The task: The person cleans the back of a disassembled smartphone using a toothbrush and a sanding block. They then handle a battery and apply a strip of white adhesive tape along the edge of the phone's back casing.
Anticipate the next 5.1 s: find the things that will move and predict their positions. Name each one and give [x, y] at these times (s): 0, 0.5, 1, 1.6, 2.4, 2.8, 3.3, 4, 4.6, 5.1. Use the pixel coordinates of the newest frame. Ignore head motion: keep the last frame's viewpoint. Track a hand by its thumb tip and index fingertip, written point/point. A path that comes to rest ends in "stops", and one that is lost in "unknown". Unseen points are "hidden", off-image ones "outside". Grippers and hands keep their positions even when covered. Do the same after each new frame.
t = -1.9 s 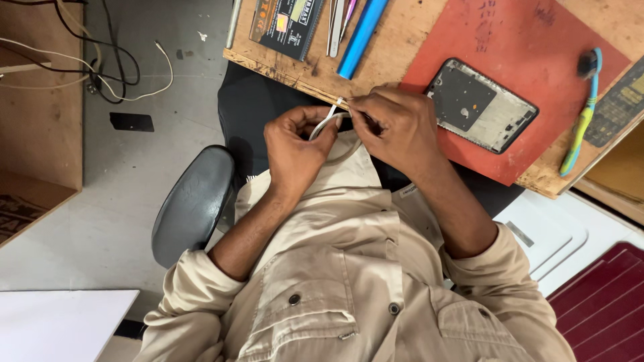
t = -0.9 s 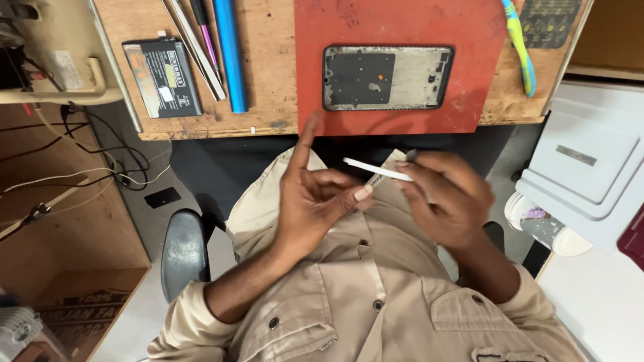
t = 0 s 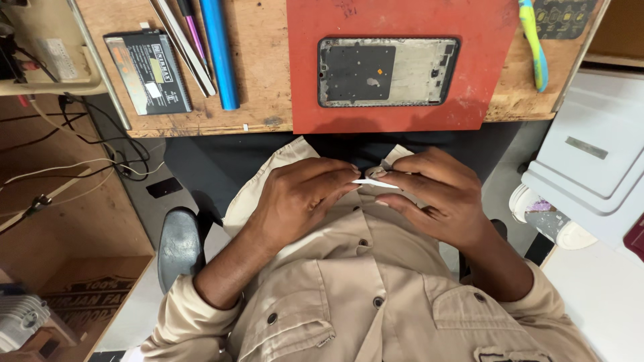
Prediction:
white adhesive tape roll: [378, 184] [356, 138] [345, 105] [343, 104] [343, 105] [390, 125] [385, 123] [383, 124] [409, 128] [431, 130]
small thin metal blade: hidden [381, 140] [351, 89] [349, 90] [350, 90] [375, 99] [370, 98] [367, 98] hidden hidden
left hand: [355, 189]/[353, 173] [320, 149]/[314, 130] [307, 139]/[320, 103] [305, 139]/[320, 101] [311, 136]/[327, 102] [316, 137]/[324, 104] [313, 140]/[323, 103] [319, 142]/[338, 103] [320, 142]/[327, 106] [337, 145]/[355, 106]
right hand: [378, 198]/[383, 173] [361, 141]/[368, 132] [349, 109]/[350, 97] [347, 106]/[353, 102] [350, 108]/[352, 102] [376, 113]/[378, 108] [388, 111]/[373, 103] [390, 111]/[370, 101] [396, 121]/[376, 107] [435, 125]/[426, 114]

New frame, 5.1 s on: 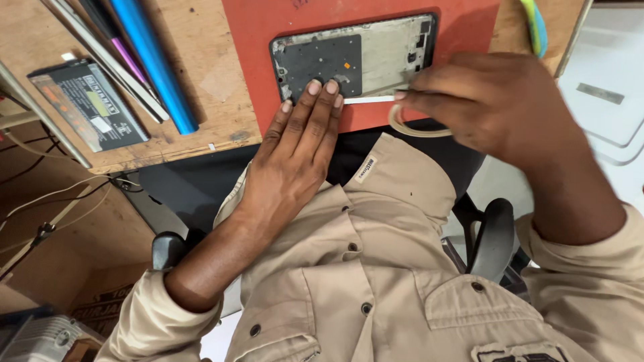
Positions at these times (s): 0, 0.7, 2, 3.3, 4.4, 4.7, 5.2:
white adhesive tape roll: [421, 118] [449, 121] [444, 117] stops
disassembled smartphone casing: [354, 63] [354, 63] [354, 63] [353, 48] [370, 17] [368, 18] [372, 31]
small thin metal blade: hidden [431, 82] [431, 80] hidden [484, 42] [484, 45] [405, 71]
left hand: [319, 144]/[332, 98] [320, 142]/[341, 98] [354, 122]/[404, 81] [389, 116]/[413, 62] [362, 113]/[370, 83] [363, 112]/[374, 72] [350, 102]/[358, 67]
right hand: [423, 111]/[412, 101] [459, 99]/[445, 92] [463, 105]/[443, 89] [524, 53]/[523, 42] [490, 34]/[497, 25] [477, 47]/[493, 32] [424, 63]/[416, 65]

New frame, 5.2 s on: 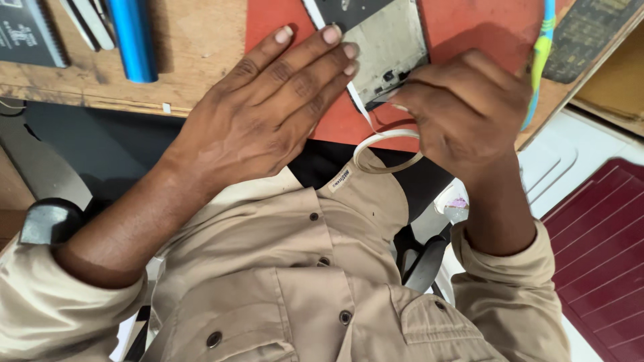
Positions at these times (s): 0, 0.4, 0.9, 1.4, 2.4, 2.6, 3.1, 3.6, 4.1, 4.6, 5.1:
white adhesive tape roll: [388, 151] [388, 151] [388, 151] [388, 151] [482, 156] [495, 151] [501, 130] [432, 123] [418, 117] [414, 117] [410, 119]
disassembled smartphone casing: [370, 32] [366, 36] [367, 32] [350, 16] [353, 6] [360, 29] [374, 79] [366, 63] stops
left hand: [317, 104]/[340, 68] [315, 107]/[338, 69] [307, 107]/[333, 69] [310, 111]/[339, 71] [316, 62]/[366, 13] unknown
right hand: [409, 92]/[402, 91] [375, 92]/[368, 90] [377, 109]/[362, 82] [426, 132]/[424, 108] [516, 140]/[536, 123] [534, 144]/[553, 129] [515, 138]/[537, 125] [406, 120]/[417, 96] [401, 104]/[413, 84] [391, 93]/[396, 70] [402, 103]/[407, 79]

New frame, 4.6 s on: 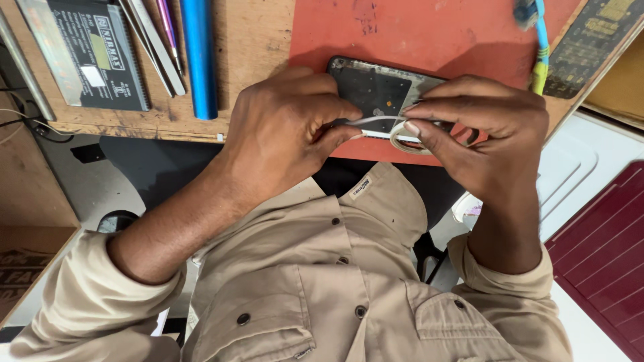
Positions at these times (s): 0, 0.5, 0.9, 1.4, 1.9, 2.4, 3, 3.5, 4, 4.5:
white adhesive tape roll: [431, 134] [427, 137] [430, 126] [413, 133] [408, 121] [400, 120] [401, 122] [399, 123] [410, 119] [426, 116]
small thin metal blade: hidden hidden hidden hidden [393, 66] [374, 67] [372, 69] [370, 71] hidden hidden
left hand: [358, 136]/[352, 114] [365, 147]/[362, 133] [343, 114]/[349, 101] [338, 110]/[340, 101] [340, 123]/[345, 75] [334, 115]/[323, 73] [333, 114]/[328, 75] [332, 116]/[334, 67] [333, 116]/[330, 63] [321, 106]/[313, 86]
right hand: [410, 119]/[415, 100] [421, 128]/[424, 108] [412, 115]/[417, 94] [369, 116]/[384, 88] [374, 82]/[389, 71] [384, 86]/[373, 68] [383, 82]/[370, 69] [377, 87]/[368, 70] [393, 91]/[403, 72] [447, 98]/[455, 88]

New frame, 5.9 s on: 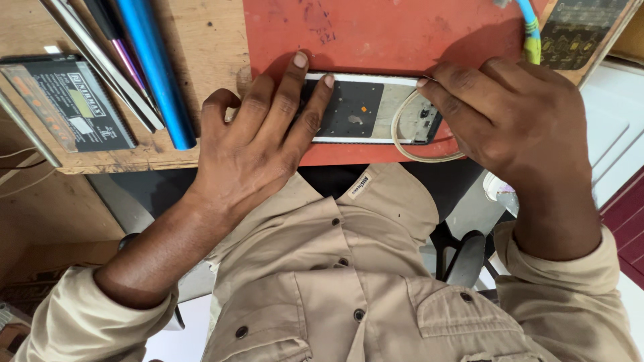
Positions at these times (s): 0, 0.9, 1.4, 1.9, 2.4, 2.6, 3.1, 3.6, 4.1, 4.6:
white adhesive tape roll: [433, 123] [434, 126] [432, 127] [433, 129] [433, 132] [435, 132] [449, 138] [445, 137] [478, 119] [475, 97]
small thin metal blade: [429, 77] [440, 90] [433, 82] [433, 84] [434, 86] [437, 87] [464, 95] [458, 94] [448, 105] [438, 117]
left hand: [297, 113]/[317, 79] [307, 126]/[339, 75] [312, 131]/[343, 80] [309, 127]/[348, 81] [308, 109]/[369, 81] [312, 114]/[382, 78] [316, 116]/[396, 84] [305, 125]/[400, 83] [307, 116]/[408, 76] [316, 108]/[406, 76]
right hand: [454, 106]/[431, 82] [456, 117]/[430, 91] [457, 112]/[429, 83] [454, 112]/[429, 84] [459, 117]/[431, 89] [457, 108]/[434, 87] [487, 112]/[464, 93] [478, 112]/[457, 90] [508, 93]/[502, 79] [454, 118]/[459, 112]

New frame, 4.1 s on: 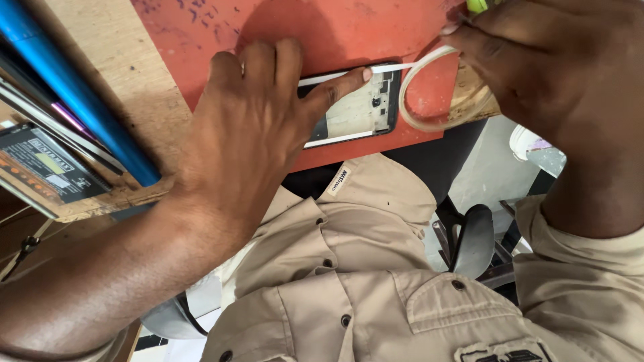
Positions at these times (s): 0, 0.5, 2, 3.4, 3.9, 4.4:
white adhesive tape roll: [446, 87] [438, 63] [438, 63] [427, 86] [487, 62] [490, 43]
small thin metal blade: [400, 81] [389, 96] [369, 76] hidden hidden hidden
left hand: [256, 121]/[352, 57] [261, 111]/[348, 57] [267, 108]/[339, 56] [264, 112]/[339, 63] [252, 118]/[341, 64] [269, 103]/[267, 90]
right hand: [464, 54]/[452, 40] [408, 94]/[409, 87] [376, 81]/[376, 75] [443, 63]/[447, 39] [551, 42]/[558, 29] [550, 78]/[569, 66]

